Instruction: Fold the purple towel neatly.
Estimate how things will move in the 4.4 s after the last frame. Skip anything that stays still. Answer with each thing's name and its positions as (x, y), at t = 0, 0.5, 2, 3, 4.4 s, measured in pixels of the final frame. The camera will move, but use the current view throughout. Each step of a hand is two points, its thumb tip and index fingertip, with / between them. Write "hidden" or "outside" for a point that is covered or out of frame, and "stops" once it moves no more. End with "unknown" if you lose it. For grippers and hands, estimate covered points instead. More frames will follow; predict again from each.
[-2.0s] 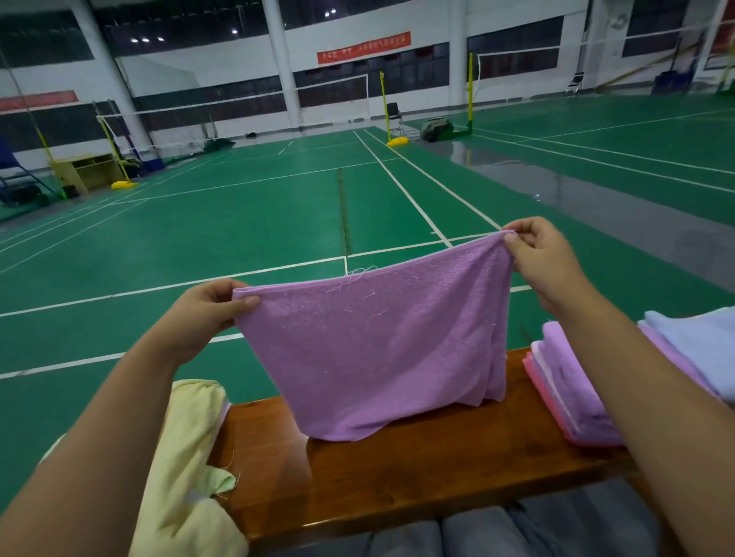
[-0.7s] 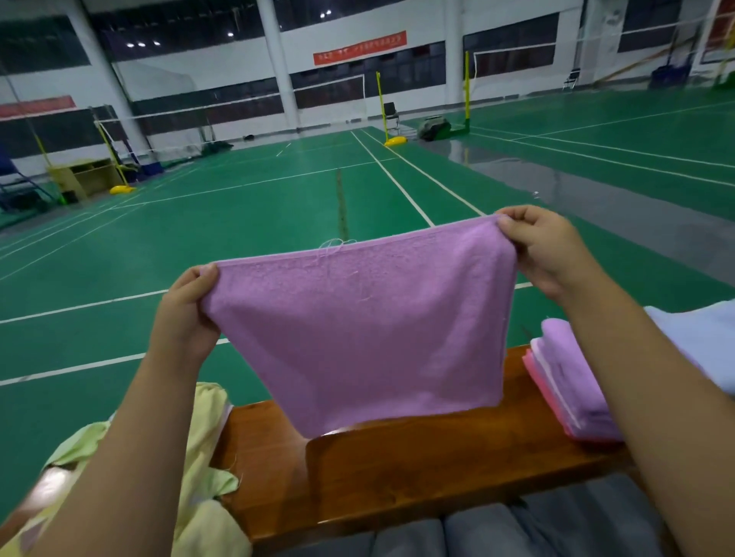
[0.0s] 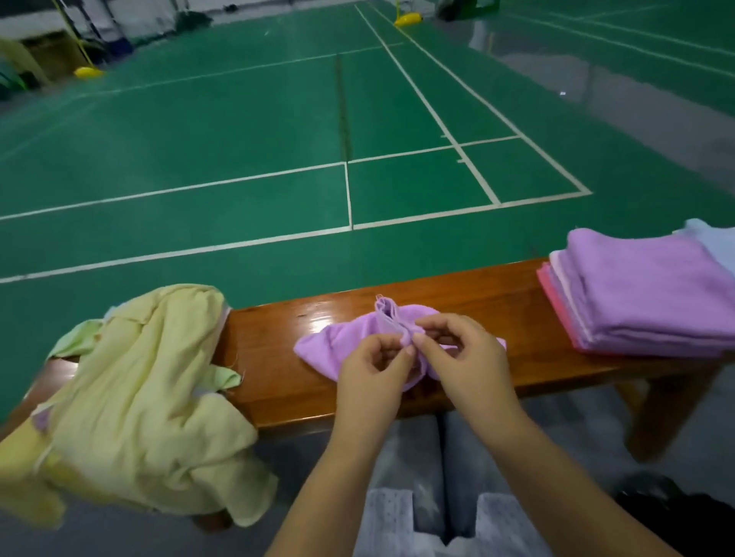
purple towel: (373, 330) (374, 334) (443, 239) (403, 194) (410, 366)
left hand: (411, 344)/(416, 342) (407, 372)/(424, 346) (343, 143)/(326, 134) (309, 153)/(300, 159) (343, 346)/(326, 346)
right hand: (418, 333)/(416, 323) (412, 356)/(413, 326) (514, 103)/(515, 91) (498, 136)/(498, 119) (461, 338)/(477, 324)

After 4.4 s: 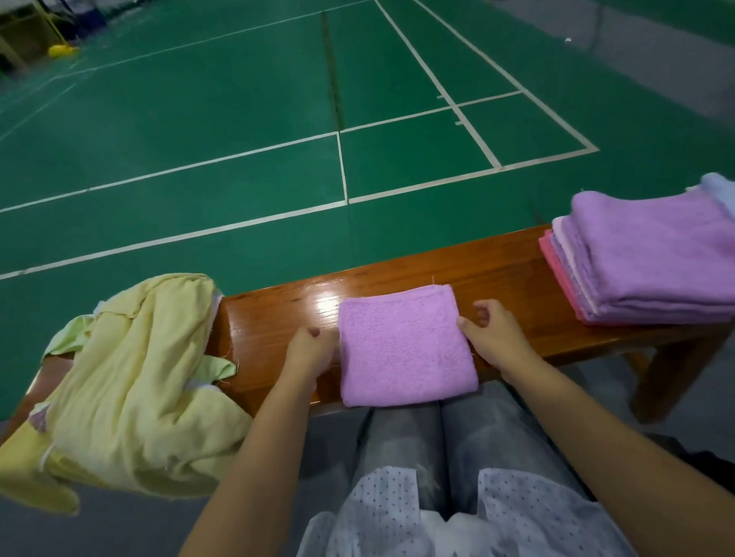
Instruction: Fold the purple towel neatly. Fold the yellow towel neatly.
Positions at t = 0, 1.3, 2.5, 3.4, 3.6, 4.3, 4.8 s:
purple towel: (404, 347) (549, 249) (649, 239) stops
yellow towel: (144, 385) (144, 385) (144, 385) outside outside (69, 369) (302, 261)
left hand: (335, 330)/(318, 330) (480, 242)/(481, 251) (474, 309)/(457, 277) (146, 417)/(153, 427) (129, 401)/(127, 407) (169, 221)/(169, 228) (234, 105)/(248, 118)
right hand: (457, 315)/(474, 299) (597, 220)/(598, 221) (569, 237)/(582, 214) (287, 374)/(288, 366) (239, 398)/(242, 386) (286, 267)/(276, 235) (395, 233)/(394, 241)

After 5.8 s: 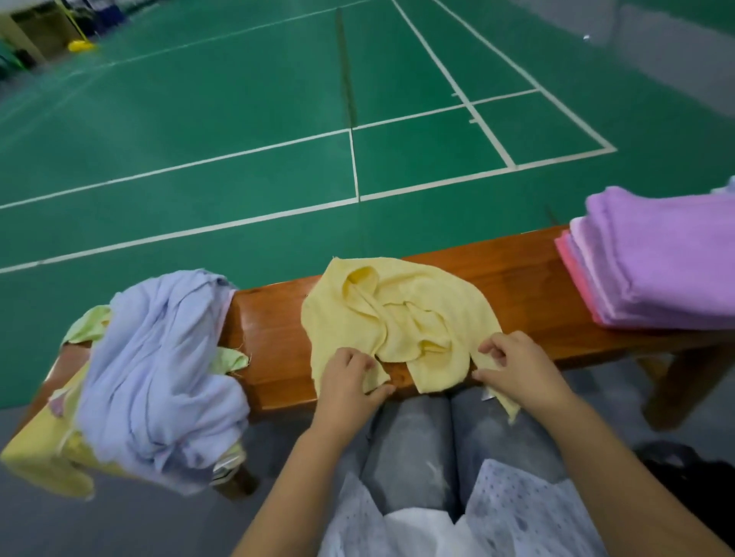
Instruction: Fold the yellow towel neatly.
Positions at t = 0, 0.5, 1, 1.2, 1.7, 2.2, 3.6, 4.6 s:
yellow towel: (402, 322) (393, 322) (397, 317) (393, 318) (392, 313) (396, 311) (393, 340) (387, 345)
left hand: (393, 383)/(375, 361) (373, 369)/(372, 369) (384, 358)/(381, 361) (388, 351)/(383, 349) (416, 339)/(416, 339) (416, 344)/(424, 338) (288, 305)/(289, 311) (262, 317)/(271, 305)
right hand: (471, 375)/(479, 355) (456, 295)/(461, 280) (462, 360)/(451, 343) (457, 329)/(457, 330) (429, 332)/(422, 327) (423, 340)/(419, 350) (479, 342)/(471, 330) (487, 334)/(483, 324)

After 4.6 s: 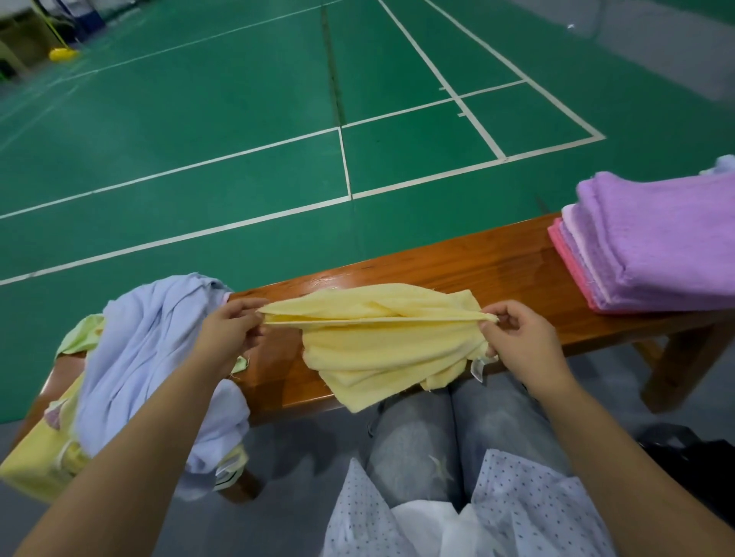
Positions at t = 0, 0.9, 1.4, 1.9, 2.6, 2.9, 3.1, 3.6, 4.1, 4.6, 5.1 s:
yellow towel: (385, 339) (379, 339) (381, 338) (375, 257) (367, 185) (350, 192) (345, 194) (365, 183) (409, 292) (427, 327) (430, 327)
left hand: (258, 317)/(267, 305) (261, 329)/(272, 316) (252, 322)/(258, 315) (208, 195)/(184, 190) (127, 83)/(142, 92) (115, 79)/(134, 99) (102, 83)/(129, 104) (105, 128)/(108, 133) (338, 236)/(340, 250) (414, 270)/(420, 276) (416, 305)/(433, 278)
right hand: (484, 324)/(480, 314) (474, 314)/(474, 305) (488, 301)/(480, 295) (530, 101)/(519, 104) outside outside outside outside (443, 201)/(441, 201) (416, 263)/(410, 239) (436, 277)/(419, 246)

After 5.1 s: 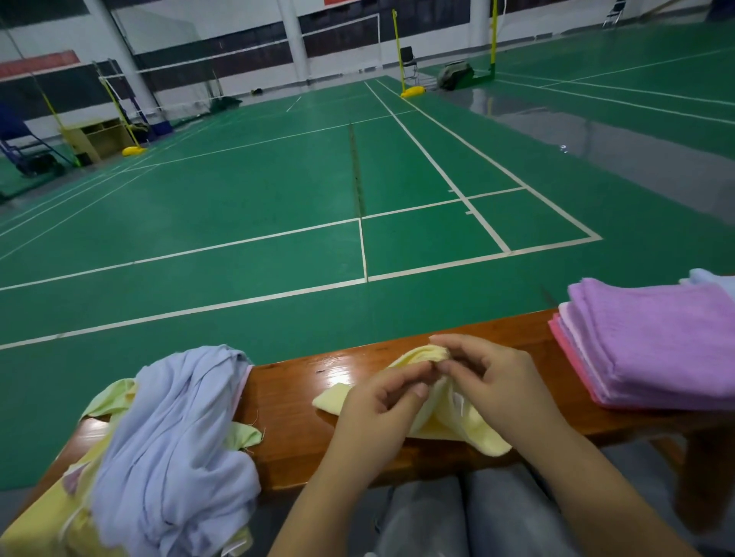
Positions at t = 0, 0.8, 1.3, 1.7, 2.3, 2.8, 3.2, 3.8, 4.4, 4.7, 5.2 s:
yellow towel: (436, 408) (444, 393) (451, 393) (452, 391) (452, 340) (421, 292) (415, 266) (414, 249) (430, 430) (428, 418) (424, 397)
left hand: (425, 387)/(439, 363) (374, 406)/(374, 402) (379, 399)/(403, 384) (396, 424)/(403, 397) (361, 288)/(347, 281) (322, 202)/(309, 192) (291, 171)/(290, 104) (330, 221)/(320, 212) (378, 462)/(366, 455) (371, 399)/(367, 399) (374, 346)/(368, 342)
right hand: (442, 363)/(428, 336) (474, 332)/(465, 312) (483, 327)/(475, 307) (483, 326)/(475, 306) (499, 211)/(483, 195) (489, 145)/(475, 135) (533, 111)/(515, 96) (494, 167)/(481, 156) (503, 421)/(486, 411) (478, 372)/(467, 365) (457, 327)/(462, 313)

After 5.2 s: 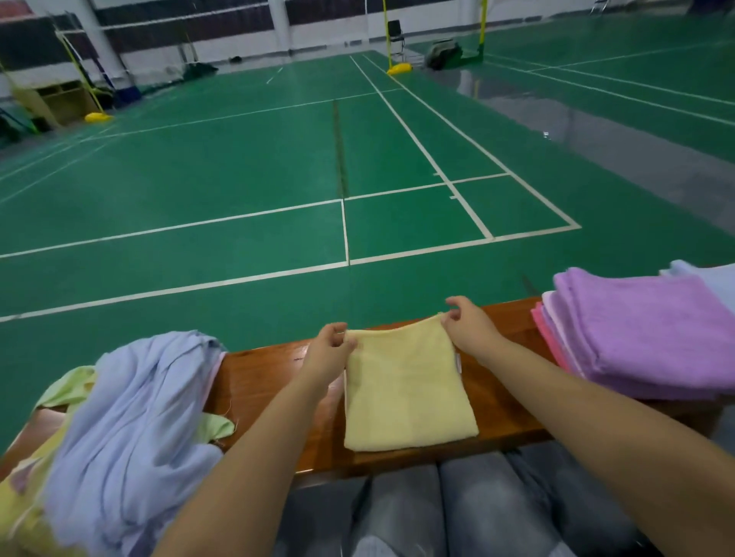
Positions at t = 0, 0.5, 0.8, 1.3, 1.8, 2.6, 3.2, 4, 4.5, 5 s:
yellow towel: (405, 387) (403, 391) (406, 416) (406, 417) (430, 397) (713, 306) (672, 320) (678, 308) (621, 310) hidden
left hand: (354, 335)/(349, 330) (363, 421)/(345, 415) (354, 461)/(342, 443) (373, 393)/(353, 399) (384, 366)/(380, 363) (602, 268)/(589, 265) (597, 289)/(558, 299) (586, 299)/(552, 303) (354, 395)/(343, 390) (114, 474)/(112, 478)
right hand: (441, 315)/(447, 301) (447, 407)/(468, 380) (456, 450)/(471, 412) (441, 396)/(462, 382) (463, 365)/(460, 359) outside (692, 295)/(722, 294) (694, 273)/(731, 255) (401, 377)/(404, 361) (269, 455)/(270, 440)

